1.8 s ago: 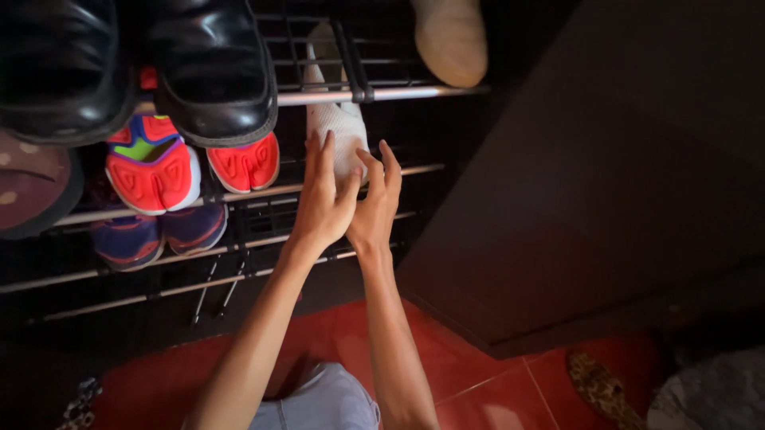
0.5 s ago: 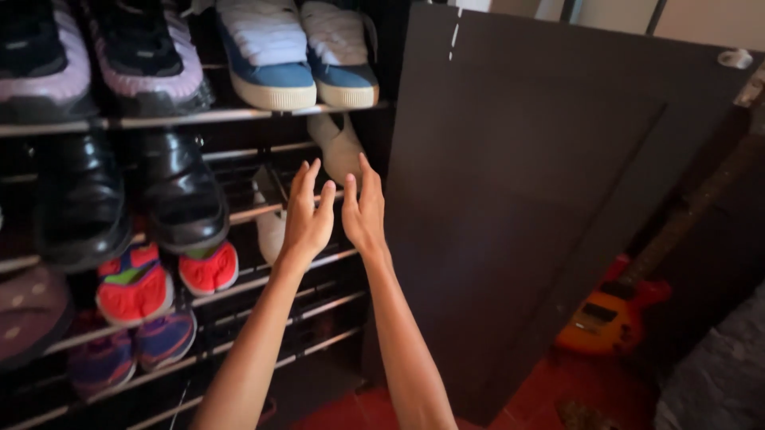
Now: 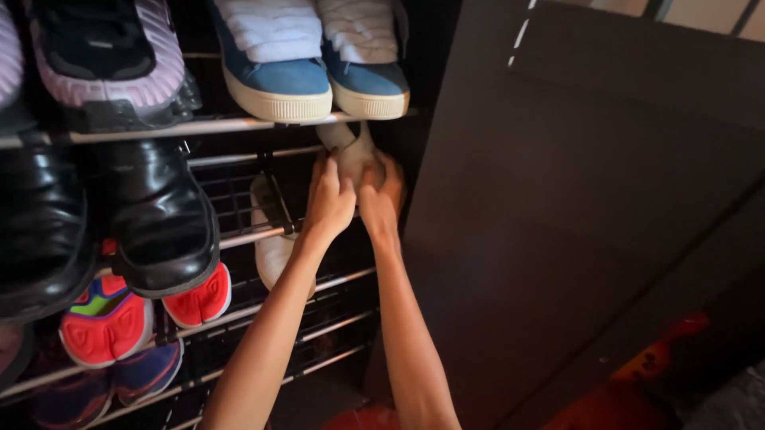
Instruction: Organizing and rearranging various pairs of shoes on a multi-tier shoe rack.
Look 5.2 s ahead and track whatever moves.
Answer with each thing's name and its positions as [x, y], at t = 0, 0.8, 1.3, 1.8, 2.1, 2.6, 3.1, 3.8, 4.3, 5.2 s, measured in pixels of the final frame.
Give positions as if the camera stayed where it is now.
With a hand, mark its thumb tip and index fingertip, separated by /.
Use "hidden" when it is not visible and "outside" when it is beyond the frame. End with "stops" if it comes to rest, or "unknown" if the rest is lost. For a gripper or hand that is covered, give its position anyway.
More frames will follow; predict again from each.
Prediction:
white knit slip-on shoe: [351, 150] [341, 171] [351, 233] [383, 284] [371, 276] [350, 237] [345, 237] [335, 233] stops
purple and red running shoe: [69, 397] [69, 397] [69, 397] [69, 397] [69, 397] [69, 397] [69, 397] [69, 397] [69, 397] [52, 418]
left hand: [345, 173]/[335, 146] [340, 209]/[325, 192] [363, 278]/[324, 251] [397, 324]/[365, 300] [372, 312]/[353, 293] [365, 298]/[354, 271] [358, 291]/[346, 265] [255, 376]/[245, 345] outside [24, 425]/[13, 412]
right hand: [371, 161]/[377, 147] [357, 207]/[366, 195] [372, 308]/[383, 291] [410, 355]/[417, 338] [385, 332]/[393, 320] [360, 267]/[367, 259] [351, 261]/[358, 253] [262, 358]/[273, 336] outside/[117, 416] outside/[69, 396]

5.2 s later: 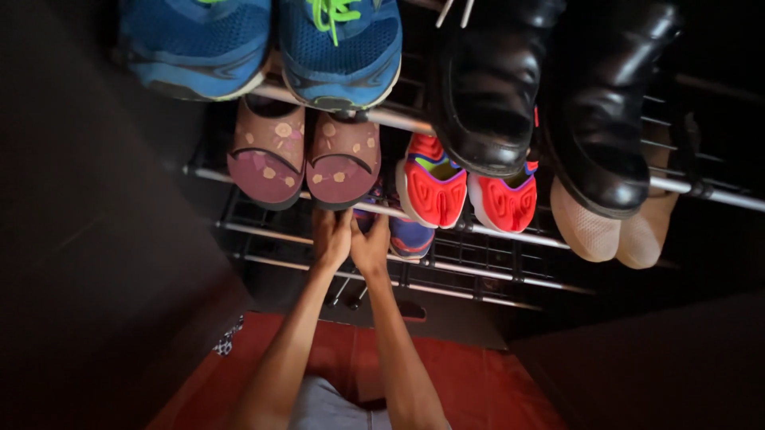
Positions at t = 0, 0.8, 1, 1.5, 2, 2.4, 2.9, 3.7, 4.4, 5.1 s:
purple and red running shoe: [362, 210] [407, 294] [464, 322] [713, 387] outside outside outside outside stops
purple and red running shoe: [411, 235] [411, 235] [411, 235] [411, 235] [411, 235] [411, 235] [411, 235] [411, 235] [411, 235] [429, 242]
left hand: [351, 206]/[341, 189] [402, 333]/[367, 300] [454, 363]/[418, 324] outside/[660, 390] outside outside outside [752, 315]/outside [451, 261]/[440, 232] [422, 218]/[416, 205]
right hand: [350, 215]/[372, 199] [403, 358]/[443, 317] [458, 394]/[503, 354] outside outside outside outside outside [483, 266]/[496, 246] [435, 226]/[444, 211]

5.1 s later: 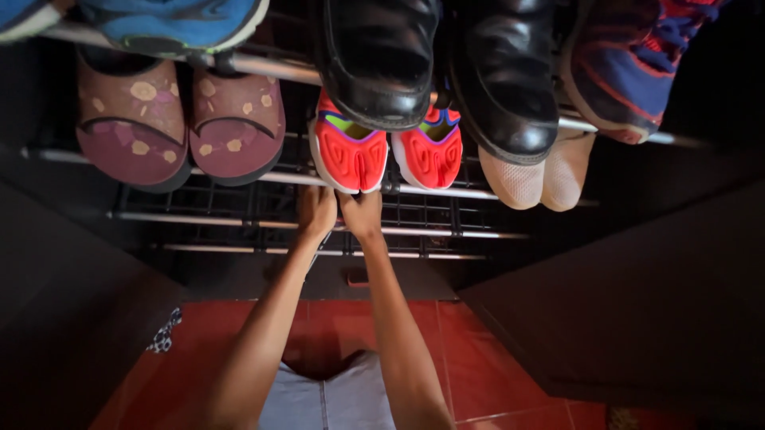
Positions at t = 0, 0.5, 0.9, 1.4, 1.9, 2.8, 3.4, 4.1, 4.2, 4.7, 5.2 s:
purple and red running shoe: [633, 66] [633, 66] [633, 66] [633, 66] [633, 66] [633, 66] [712, 15] [660, 19] [672, 23] [690, 34] [706, 31]
purple and red running shoe: [337, 198] [346, 208] [390, 234] [539, 278] [603, 305] outside [728, 50] outside outside outside outside
left hand: [328, 175]/[323, 162] [333, 208]/[323, 190] [381, 260]/[366, 233] [530, 323]/[512, 274] [600, 363]/[568, 300] outside outside [718, 99]/[712, 47] [736, 123]/[742, 51] [750, 155]/[764, 83] [739, 185]/[762, 118]
right hand: [336, 181]/[345, 164] [346, 222]/[370, 194] [390, 276]/[415, 245] [530, 332]/[562, 304] [605, 381]/[632, 346] outside outside [733, 125]/outside [749, 126]/outside outside outside

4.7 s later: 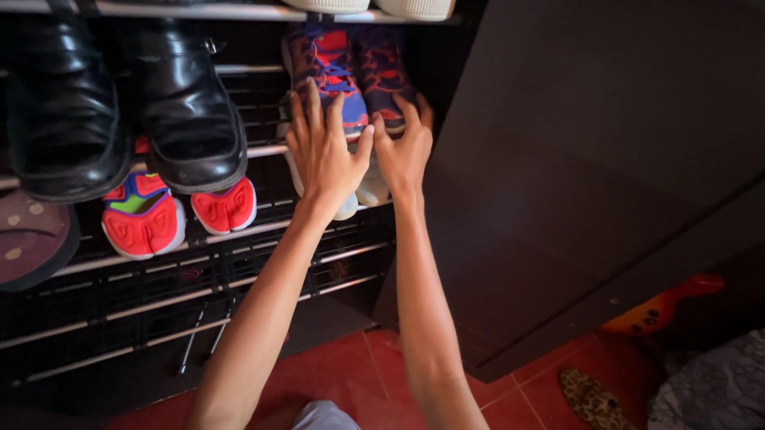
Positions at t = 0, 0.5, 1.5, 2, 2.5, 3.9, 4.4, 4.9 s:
purple and red running shoe: [325, 78] [293, 80] stops
purple and red running shoe: [385, 79] [357, 75] stops
bright red split-toe shoe: [141, 216] [141, 216] [139, 221] [142, 215] [137, 216] [58, 245] stops
bright red split-toe shoe: [224, 204] [224, 204] [212, 198] [207, 194] [202, 195] [150, 218] stops
mauve spotted slide sandal: [31, 239] [31, 239] [31, 239] [31, 239] [31, 239] outside outside outside
left hand: [370, 129]/[338, 91] [357, 149]/[325, 110] [184, 240]/[105, 205] [185, 234]/[114, 199] [187, 232]/[118, 198] outside outside outside
right hand: [379, 115]/[398, 94] [380, 125]/[399, 105] [195, 229]/[228, 185] [194, 226]/[223, 191] [194, 226]/[223, 193] outside outside [30, 319]/[71, 237]

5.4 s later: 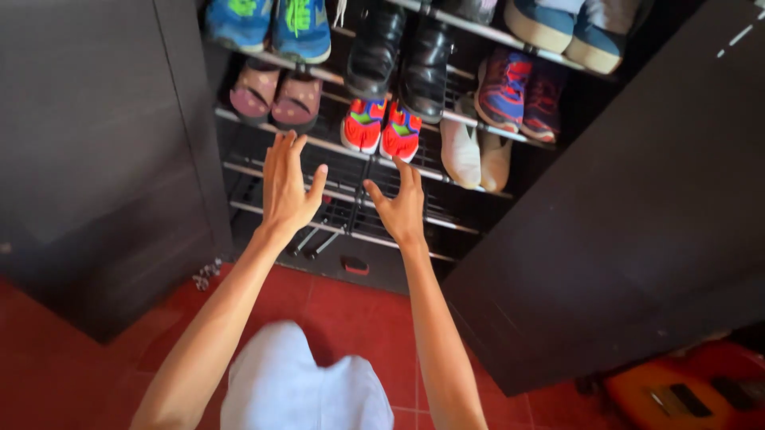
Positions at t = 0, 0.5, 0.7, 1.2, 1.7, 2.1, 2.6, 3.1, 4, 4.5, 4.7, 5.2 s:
white and grey lace-up sneaker: hidden outside outside outside outside outside outside outside [317, 39] [314, 61] [310, 87] [250, 143]
left hand: [322, 168]/[301, 136] [293, 134]/[265, 94] [285, 119]/[250, 69] [236, 77]/[182, 9] [243, 37]/outside [237, 36]/outside [243, 39]/outside [266, 31]/outside [253, 9]/[310, 39] [265, 27]/[314, 35] [261, 43]/[311, 45] [204, 117]/[249, 115]
right hand: [366, 183]/[396, 156] [347, 148]/[375, 113] [324, 127]/[358, 84] [270, 90]/[316, 33] [273, 68]/[320, 14] [271, 54]/outside [273, 24]/outside [284, 7]/outside [284, 60]/[321, 38] [271, 111]/[314, 94] [283, 99]/[340, 91] unknown

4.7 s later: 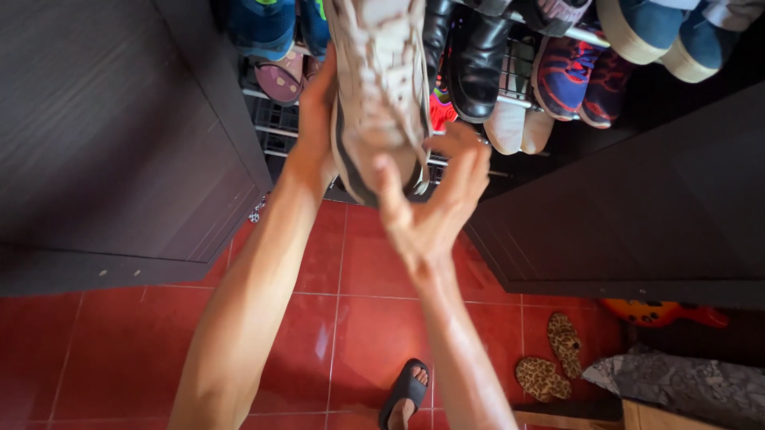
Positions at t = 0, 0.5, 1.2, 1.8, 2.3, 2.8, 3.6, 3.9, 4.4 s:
white and grey lace-up sneaker: [379, 86] [311, 133] [299, 140] [299, 145] [285, 143] [270, 139] [279, 113] stops
left hand: [329, 45]/[383, 42] [267, 115]/[308, 104] [257, 124]/[296, 118] [254, 126]/[294, 117] [243, 117]/[283, 107] [229, 109]/[275, 105] [242, 98]/[275, 85] [235, 95]/[270, 83] [238, 92]/[271, 82]

